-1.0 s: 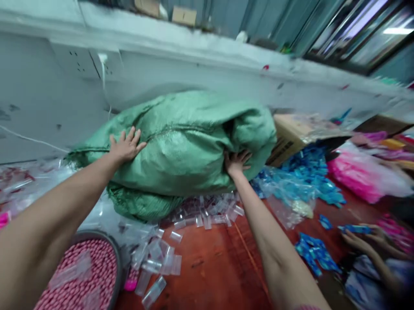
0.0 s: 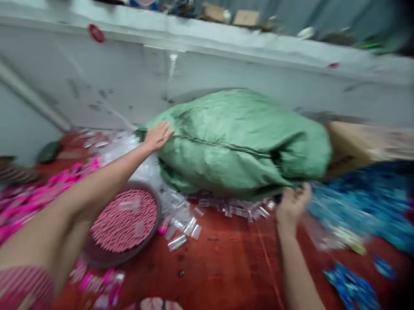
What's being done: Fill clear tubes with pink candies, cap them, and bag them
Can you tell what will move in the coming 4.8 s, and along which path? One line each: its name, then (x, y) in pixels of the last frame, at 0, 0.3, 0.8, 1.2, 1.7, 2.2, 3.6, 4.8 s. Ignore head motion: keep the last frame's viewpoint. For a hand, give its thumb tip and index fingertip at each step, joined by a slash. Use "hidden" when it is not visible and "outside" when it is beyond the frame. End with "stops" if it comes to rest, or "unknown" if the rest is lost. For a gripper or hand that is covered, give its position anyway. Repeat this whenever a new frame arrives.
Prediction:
large green woven sack: (236, 145) (227, 142) stops
gray bowl of pink candies: (124, 222) (124, 222) (122, 221) (112, 222) (112, 222) (112, 222) (118, 223) (246, 285)
left hand: (172, 133)/(170, 125) (64, 198)/(66, 187) (80, 239)/(82, 231) (69, 247)/(81, 232) (31, 288)/(57, 273) (39, 286)/(66, 274) (74, 232)/(78, 228) outside

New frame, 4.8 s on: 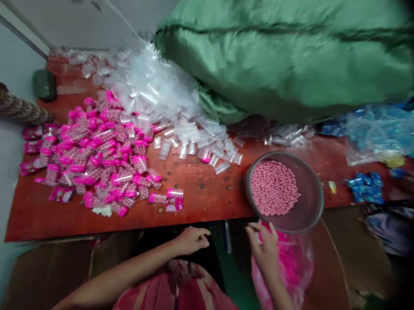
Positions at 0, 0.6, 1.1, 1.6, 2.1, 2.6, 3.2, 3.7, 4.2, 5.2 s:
pink-capped candy tube: (175, 194) (175, 194) (175, 194) (175, 194) (175, 194) (175, 195) (190, 179) stops
pink printed foil pouch: hidden hidden hidden hidden hidden (175, 208) (177, 205) (184, 208) (187, 207) (168, 219)
left hand: (208, 244)/(212, 235) (153, 251)/(155, 243) (156, 232)/(155, 228) (157, 243)/(158, 234) (104, 219)/(101, 212) (124, 238)/(118, 231) (173, 213)/(174, 207) (170, 242)/(164, 239) (173, 250)/(175, 241) (166, 229)/(168, 228)

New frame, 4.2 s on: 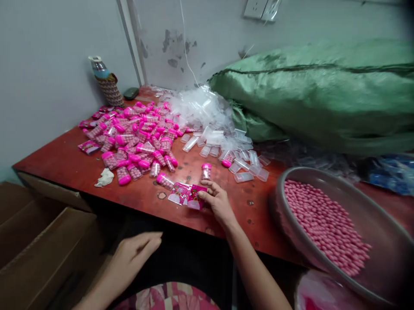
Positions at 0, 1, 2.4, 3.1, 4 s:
pink-capped candy tube: (228, 161) (222, 162) (181, 196) (181, 197) (180, 203)
pink printed foil pouch: (196, 196) (168, 201) (170, 187) (173, 184) (178, 189)
left hand: (159, 242)/(165, 237) (166, 200)/(167, 206) (166, 185)/(166, 187) (177, 187)/(178, 190) (180, 196)/(181, 202)
right hand: (200, 192)/(202, 183) (226, 166)/(222, 161) (178, 203)/(182, 203) (177, 205)/(181, 204) (178, 205)/(181, 206)

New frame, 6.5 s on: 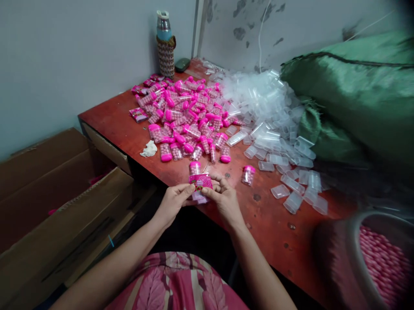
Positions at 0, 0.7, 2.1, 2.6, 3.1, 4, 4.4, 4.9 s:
pink-capped candy tube: (248, 175) (249, 173) (199, 197) (200, 200) (198, 199) hidden hidden hidden
pink printed foil pouch: (201, 187) (186, 183) (189, 177) (197, 177) (193, 180) hidden hidden hidden
left hand: (194, 187)/(200, 187) (187, 187)/(186, 188) (194, 185)/(193, 186) (203, 190)/(202, 196) (200, 193)/(201, 195) (150, 153)/(148, 144) (172, 170)/(174, 158) (195, 190)/(200, 184)
right hand: (205, 188)/(209, 176) (249, 180)/(252, 177) (199, 201)/(202, 201) (203, 202)/(204, 203) (205, 207)/(205, 197) (208, 200)/(206, 204) (216, 199)/(214, 201) (216, 192)/(214, 192)

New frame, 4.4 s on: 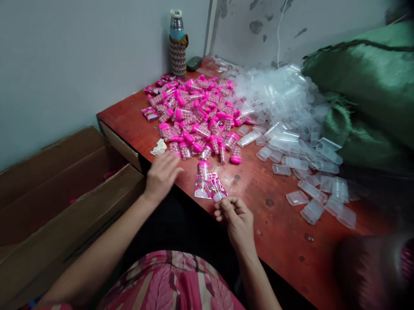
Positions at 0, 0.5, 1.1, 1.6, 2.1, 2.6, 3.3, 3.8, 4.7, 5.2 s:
pink-capped candy tube: (203, 171) (203, 171) (203, 171) (205, 169) (199, 167) (199, 190) (200, 197) (200, 197) (200, 198) (198, 200)
pink printed foil pouch: (219, 190) (217, 189) (207, 192) (184, 189) (171, 185) (174, 181) (182, 180) (190, 176) (198, 178) (196, 180)
left hand: (181, 169)/(182, 157) (203, 191)/(208, 185) (206, 192)/(211, 193) (186, 189)/(187, 191) (172, 180)/(174, 183) (174, 178)/(175, 179) (182, 179)/(184, 182) (192, 182)/(192, 187) (205, 191)/(205, 199) (201, 191)/(202, 199)
right hand: (224, 201)/(222, 204) (225, 195)/(223, 194) (216, 189)/(219, 181) (204, 169)/(213, 170) (197, 170)/(204, 165) (204, 188)/(198, 187) (204, 196)/(204, 189) (205, 195)/(206, 188) (209, 197)/(215, 182) (205, 199)/(211, 184)

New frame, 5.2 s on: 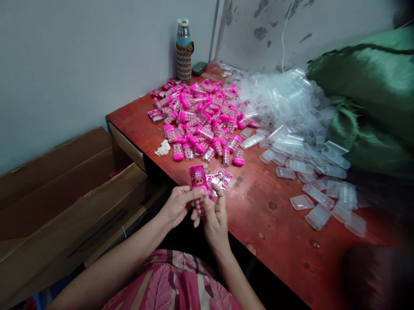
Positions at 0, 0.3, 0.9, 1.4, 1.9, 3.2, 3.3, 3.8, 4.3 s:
pink-capped candy tube: (200, 199) (201, 199) (199, 198) (195, 199) (143, 175) hidden hidden hidden hidden
pink printed foil pouch: (198, 179) (200, 181) (195, 182) (190, 182) (136, 168) hidden hidden hidden hidden
pink printed foil pouch: (215, 181) (215, 181) (215, 181) (215, 181) (215, 181) (222, 183) (222, 181) (217, 184) (197, 183)
left hand: (203, 190)/(204, 198) (205, 192)/(205, 196) (201, 189)/(202, 197) (198, 189)/(201, 193) (139, 174)/(154, 173) (223, 185)/(226, 176) (223, 183)/(226, 178) (214, 182)/(219, 183) (201, 186)/(201, 191)
right hand: (207, 198)/(213, 184) (205, 202)/(214, 186) (201, 203)/(212, 186) (202, 207)/(206, 193) (194, 202)/(200, 191) (246, 194)/(243, 192) (246, 194)/(242, 193) (223, 179)/(227, 169) (246, 158)/(242, 157)

